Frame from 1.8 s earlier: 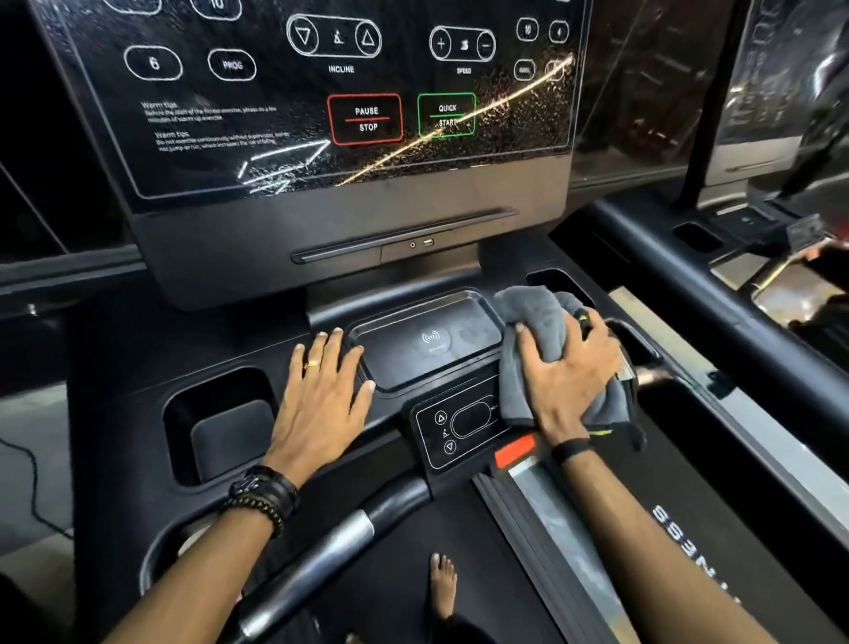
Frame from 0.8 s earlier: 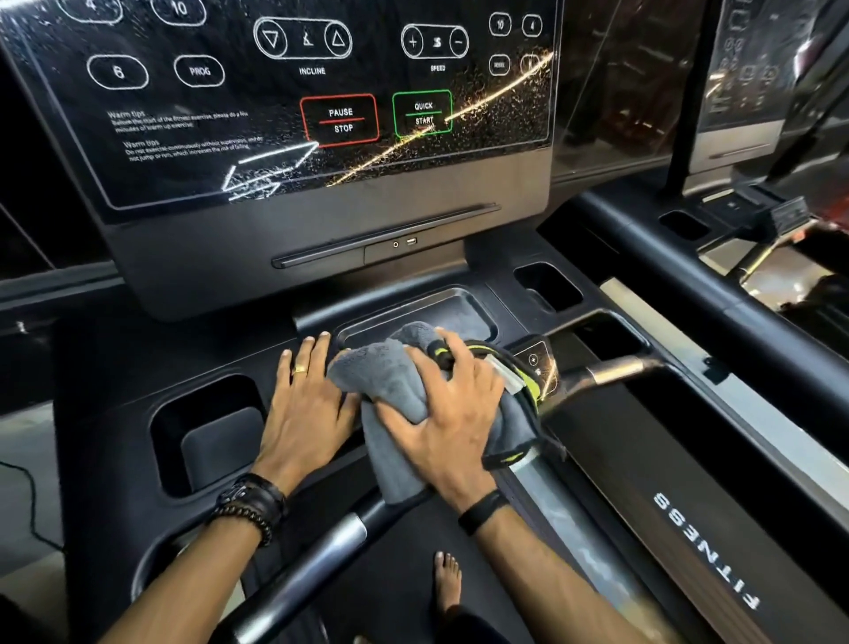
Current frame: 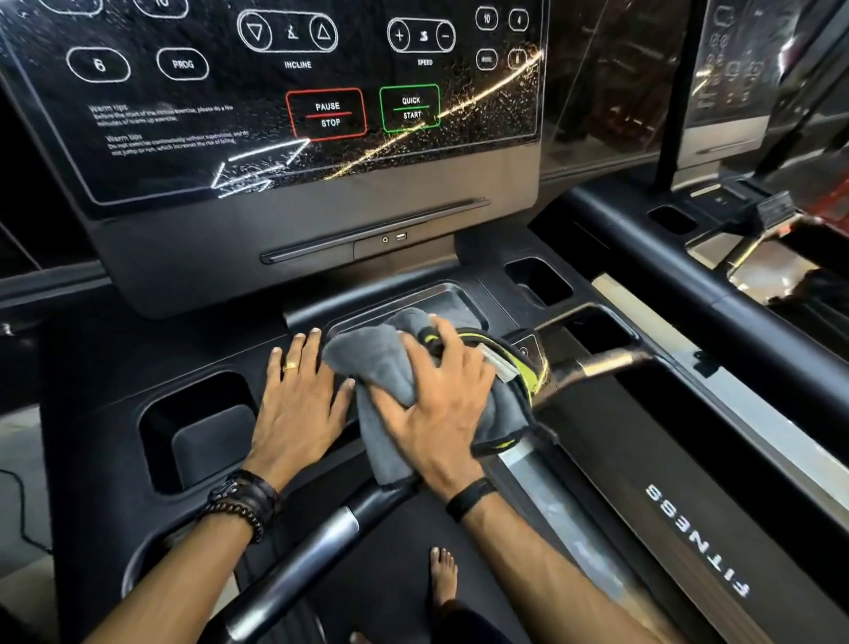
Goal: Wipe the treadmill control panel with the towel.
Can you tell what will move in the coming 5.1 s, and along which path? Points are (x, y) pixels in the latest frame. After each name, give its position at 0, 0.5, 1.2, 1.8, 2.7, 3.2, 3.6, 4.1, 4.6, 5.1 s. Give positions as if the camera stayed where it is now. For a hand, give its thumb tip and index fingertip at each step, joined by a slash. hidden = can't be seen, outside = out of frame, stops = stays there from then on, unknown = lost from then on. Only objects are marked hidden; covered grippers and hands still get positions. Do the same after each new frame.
gray towel: (418, 392) (518, 342) (434, 386) (519, 341) (543, 330) (471, 368) (550, 337) (469, 340) (407, 297) (411, 295)
left hand: (345, 379)/(328, 346) (347, 379)/(332, 352) (347, 380)/(331, 352) (346, 380)/(330, 352) (347, 379)/(331, 352) (347, 380)/(331, 350) (347, 379)/(332, 349) (379, 332)/(364, 293) (347, 236)/(339, 237) (337, 226)/(300, 272)
right hand: (373, 374)/(407, 338) (479, 317)/(508, 298) (389, 367)/(422, 337) (475, 319)/(501, 297) (502, 303)/(529, 296) (428, 347)/(458, 319) (517, 306)/(542, 300) (425, 317)/(452, 283) (479, 228)/(498, 203) (481, 228)/(507, 195)

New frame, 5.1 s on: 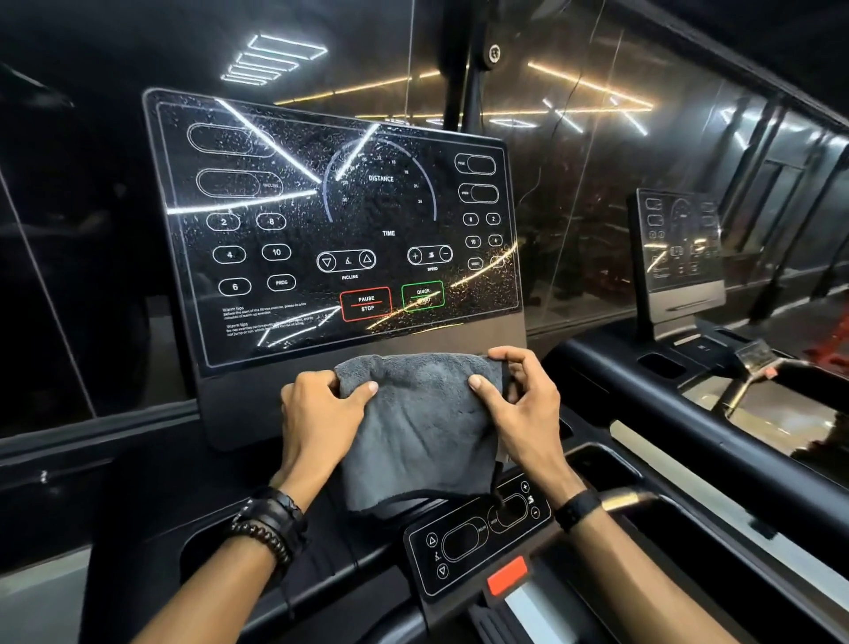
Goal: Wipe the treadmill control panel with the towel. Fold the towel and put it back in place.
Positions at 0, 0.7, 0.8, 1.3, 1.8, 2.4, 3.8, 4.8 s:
gray towel: (422, 430) (432, 420) (431, 417) (396, 404) (435, 366) (493, 424) (411, 349) (349, 256)
left hand: (369, 380)/(340, 413) (356, 375)/(386, 369) (370, 368)/(387, 351) (383, 350)/(367, 329) (342, 295)/(338, 317) (424, 393)/(432, 420) (361, 287)/(347, 256) (338, 173)/(367, 170)
right hand: (472, 379)/(488, 356) (502, 369)/(507, 364) (516, 381)/(503, 356) (479, 389)/(474, 364) (514, 319)/(506, 328) (488, 328)/(488, 343) (475, 322)/(486, 295) (292, 307)/(292, 229)

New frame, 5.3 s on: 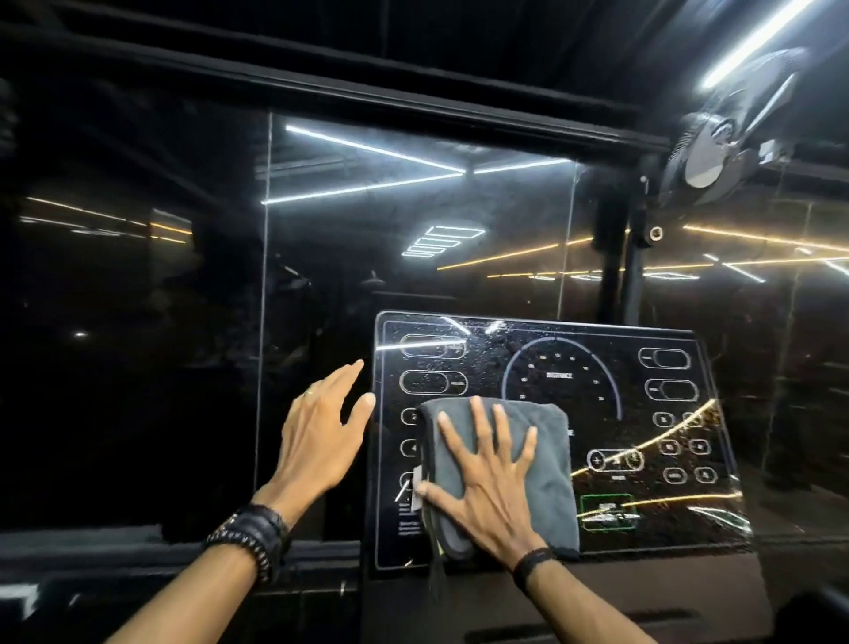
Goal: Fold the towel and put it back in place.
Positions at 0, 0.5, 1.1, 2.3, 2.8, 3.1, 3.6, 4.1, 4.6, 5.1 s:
gray towel: (497, 475) (427, 431) (445, 402) (633, 359) (703, 401) (591, 409) (586, 480) (739, 543) (496, 617) outside
left hand: (368, 395)/(361, 357) (331, 374)/(332, 355) (359, 337)/(345, 311) (497, 328)/(461, 324) (470, 327)/(432, 308) (471, 326)/(434, 309) (563, 354)/(525, 316) (539, 396)/(507, 353) (554, 440)/(524, 395) (725, 600)/(680, 604)
right hand: (420, 479)/(446, 412) (370, 460)/(360, 396) (385, 425)/(379, 364) (584, 346)/(590, 309) (661, 353)/(697, 347) (527, 375)/(564, 351) (535, 512)/(533, 449) (678, 487)/(700, 485) outside/(426, 593) outside

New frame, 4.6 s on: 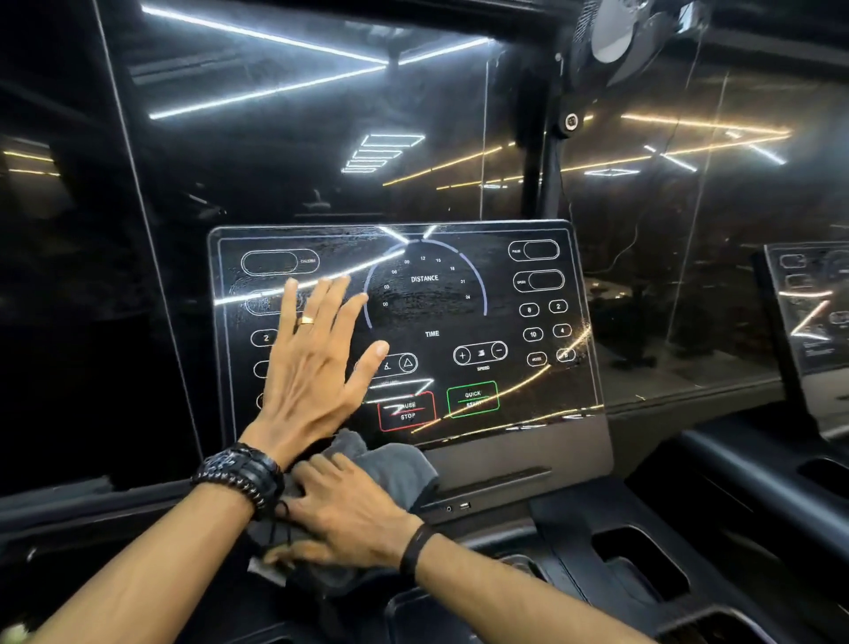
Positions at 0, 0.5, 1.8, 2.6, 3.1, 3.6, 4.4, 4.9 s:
gray towel: (352, 502) (582, 549) hidden hidden hidden hidden hidden hidden
left hand: (378, 341)/(358, 301) (511, 455)/(486, 465) unknown
right hand: (275, 541)/(281, 495) (493, 561)/(504, 504) unknown

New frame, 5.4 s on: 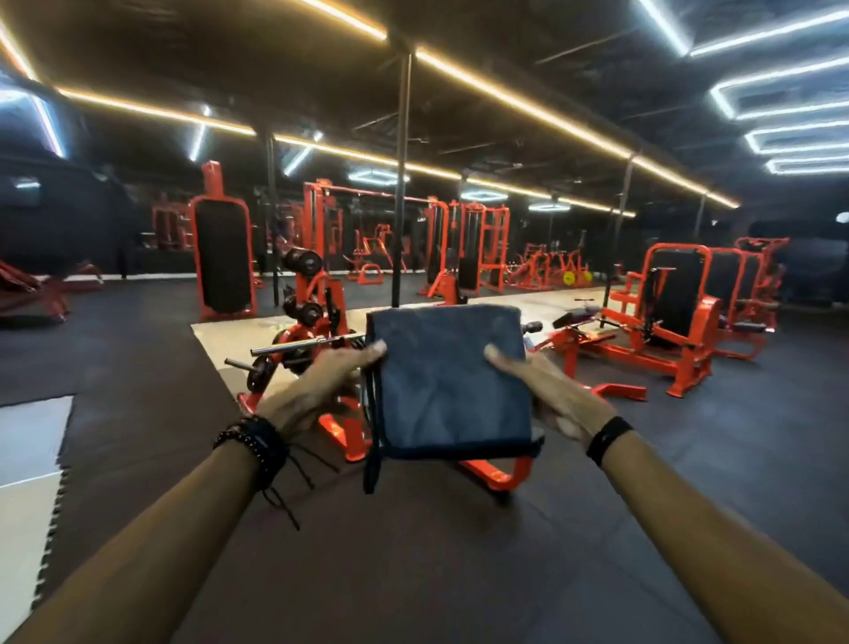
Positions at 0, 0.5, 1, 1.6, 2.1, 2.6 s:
gray towel: (448, 381) (411, 378) (418, 380) (427, 372) (434, 356) (441, 351)
left hand: (390, 349)/(389, 372) (390, 371)/(384, 368) (402, 380)/(398, 372) (413, 371)/(410, 367) (425, 354)/(421, 352) (432, 349)/(430, 348)
right hand: (482, 357)/(474, 352) (426, 361)/(427, 367) (431, 370)/(432, 369) (438, 366)/(439, 365) (443, 351)/(446, 353) (449, 350)/(451, 351)

